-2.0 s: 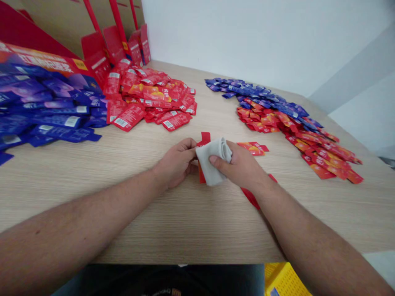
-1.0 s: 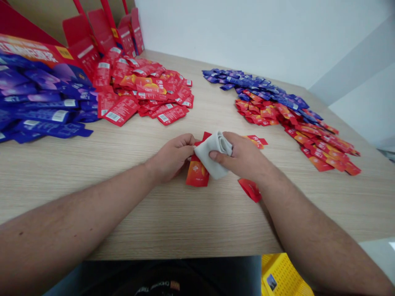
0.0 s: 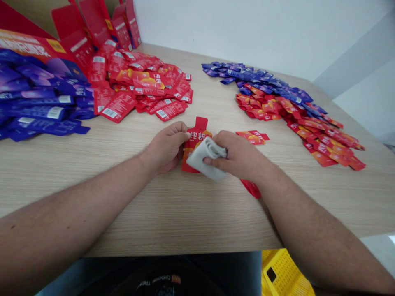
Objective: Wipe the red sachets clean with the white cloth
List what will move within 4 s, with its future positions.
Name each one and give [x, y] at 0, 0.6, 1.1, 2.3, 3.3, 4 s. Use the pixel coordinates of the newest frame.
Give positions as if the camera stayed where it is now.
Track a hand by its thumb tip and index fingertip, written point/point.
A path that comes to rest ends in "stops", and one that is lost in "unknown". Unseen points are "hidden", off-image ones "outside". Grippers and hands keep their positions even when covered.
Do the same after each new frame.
folded white cloth: [207, 159] [207, 149] [210, 142] [201, 160] [212, 149] [224, 133]
red sachet: [195, 146] [186, 148] [194, 146] [202, 134] [201, 160] [199, 148]
left hand: [195, 141]/[187, 139] [200, 138]/[195, 137] [194, 131]/[192, 138] [196, 140]/[192, 138] [192, 152]/[199, 152] [192, 145]/[192, 138]
right hand: [205, 157]/[212, 153] [203, 149]/[204, 142] [206, 139]/[215, 141] [200, 160]/[208, 155] [209, 149]/[214, 144] [219, 135]/[225, 132]

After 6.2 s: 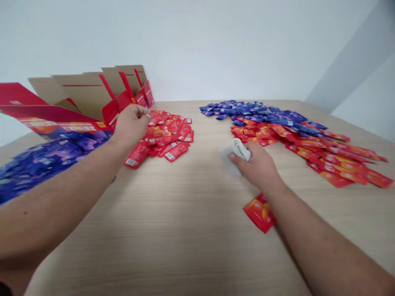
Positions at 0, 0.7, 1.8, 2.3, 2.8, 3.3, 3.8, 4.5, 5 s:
folded white cloth: [235, 157] [257, 141] [210, 181] [208, 186] [203, 195] [208, 187] [210, 184] [210, 186] [202, 203]
red sachet: [261, 212] [275, 209] [202, 193] [200, 195] [198, 205] [200, 199] [200, 203] [200, 201] [199, 181]
right hand: [232, 155]/[238, 154] [258, 139]/[263, 139] [207, 180]/[215, 178] [205, 187]/[212, 183] [203, 192]/[208, 186] [205, 186]/[212, 182] [207, 182]/[214, 179] [205, 187]/[215, 183] [201, 201]/[206, 193]

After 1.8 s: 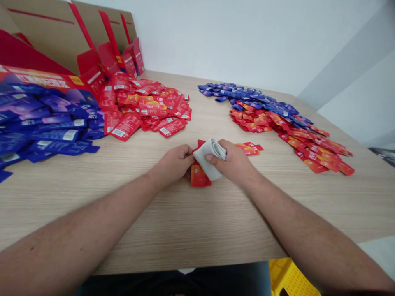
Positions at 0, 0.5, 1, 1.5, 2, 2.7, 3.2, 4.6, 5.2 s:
folded white cloth: [209, 158] [207, 162] [201, 171] [207, 163] [210, 160] [209, 162] [200, 179] [203, 168] [202, 169]
red sachet: [199, 170] [198, 171] [195, 181] [198, 175] [197, 178] [198, 177] [198, 158] [195, 154] [197, 152]
left hand: [200, 158]/[196, 160] [198, 158]/[192, 159] [197, 161]/[191, 161] [197, 162]/[190, 161] [199, 167]/[195, 167] [199, 164]/[194, 164] [196, 160]/[189, 158] stops
right hand: [206, 157]/[214, 156] [205, 163]/[211, 160] [202, 168]/[207, 163] [205, 162]/[211, 159] [207, 158]/[214, 156] [206, 162]/[215, 159] [199, 176]/[204, 170] stops

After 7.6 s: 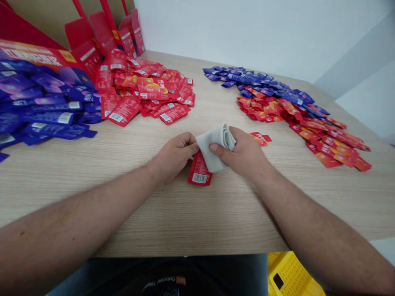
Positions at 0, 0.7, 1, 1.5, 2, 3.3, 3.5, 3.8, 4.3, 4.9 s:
folded white cloth: [215, 146] [213, 150] [205, 160] [201, 175] [218, 142] [215, 149] [215, 149] [214, 149] [256, 114] [292, 104]
red sachet: [200, 165] [199, 161] [200, 138] [197, 144] [207, 172] hidden hidden [116, 59] stops
red sachet: [259, 139] [259, 139] [259, 139] [259, 139] [259, 139] [259, 139] [259, 139] [259, 139] [259, 139] [267, 141]
left hand: [204, 148]/[196, 150] [200, 144]/[194, 146] [198, 146]/[192, 146] [192, 140]/[188, 138] [203, 157]/[199, 157] unknown
right hand: [209, 148]/[216, 145] [209, 149]/[219, 147] [199, 166]/[207, 162] [202, 174]/[206, 167] [213, 141]/[222, 140] [213, 146]/[218, 147] [213, 146]/[217, 148] [213, 146]/[216, 146] [255, 112]/[257, 115] [296, 100]/[294, 104]

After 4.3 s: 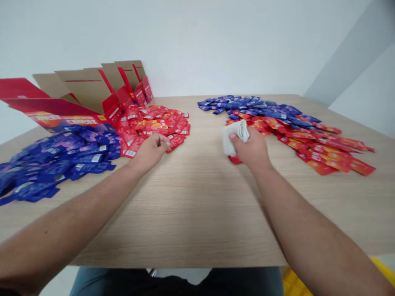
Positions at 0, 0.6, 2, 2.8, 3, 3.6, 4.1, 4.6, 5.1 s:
folded white cloth: [235, 136] [264, 124] [207, 157] [202, 162] [200, 165] [204, 161] [201, 165] [190, 179] [191, 179]
red sachet: [236, 160] [252, 156] [182, 164] [182, 181] [184, 186] [183, 183] [184, 183] [180, 165] [181, 163]
right hand: [232, 136]/[237, 136] [265, 122]/[267, 123] [201, 154]/[207, 153] [196, 162]/[202, 160] [197, 160]/[203, 159] [196, 162]/[203, 161] [196, 164]/[203, 163] [186, 176]/[193, 173] [188, 177]/[197, 174]

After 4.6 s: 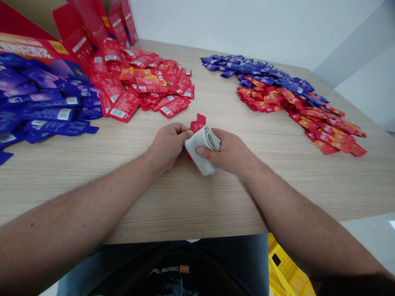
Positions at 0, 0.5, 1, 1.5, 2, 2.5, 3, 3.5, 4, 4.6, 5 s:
folded white cloth: [202, 150] [202, 151] [202, 157] [221, 127] [206, 146] [209, 141] [215, 132] [210, 142] [202, 151] [201, 158] [211, 142]
red sachet: [195, 132] [197, 128] [196, 128] [206, 155] [196, 132] [188, 129] [194, 131] [200, 133] [199, 129] [197, 128] [201, 155]
left hand: [195, 134]/[191, 135] [193, 135]/[188, 137] [192, 132]/[185, 134] [199, 150]/[194, 150] [194, 135]/[184, 133] [198, 129]/[199, 131] [188, 119]/[194, 121] [204, 138]/[195, 140] [199, 133]/[191, 136] [193, 128]/[189, 128] [201, 141]/[197, 141]
right hand: [199, 146]/[205, 143] [200, 147]/[209, 145] [200, 153]/[205, 149] [217, 124]/[221, 124] [207, 145]/[211, 140] [204, 137]/[203, 133] [211, 128]/[215, 129] [208, 137]/[212, 134] [200, 151]/[206, 146] [200, 153]/[208, 147] [205, 143]/[211, 140]

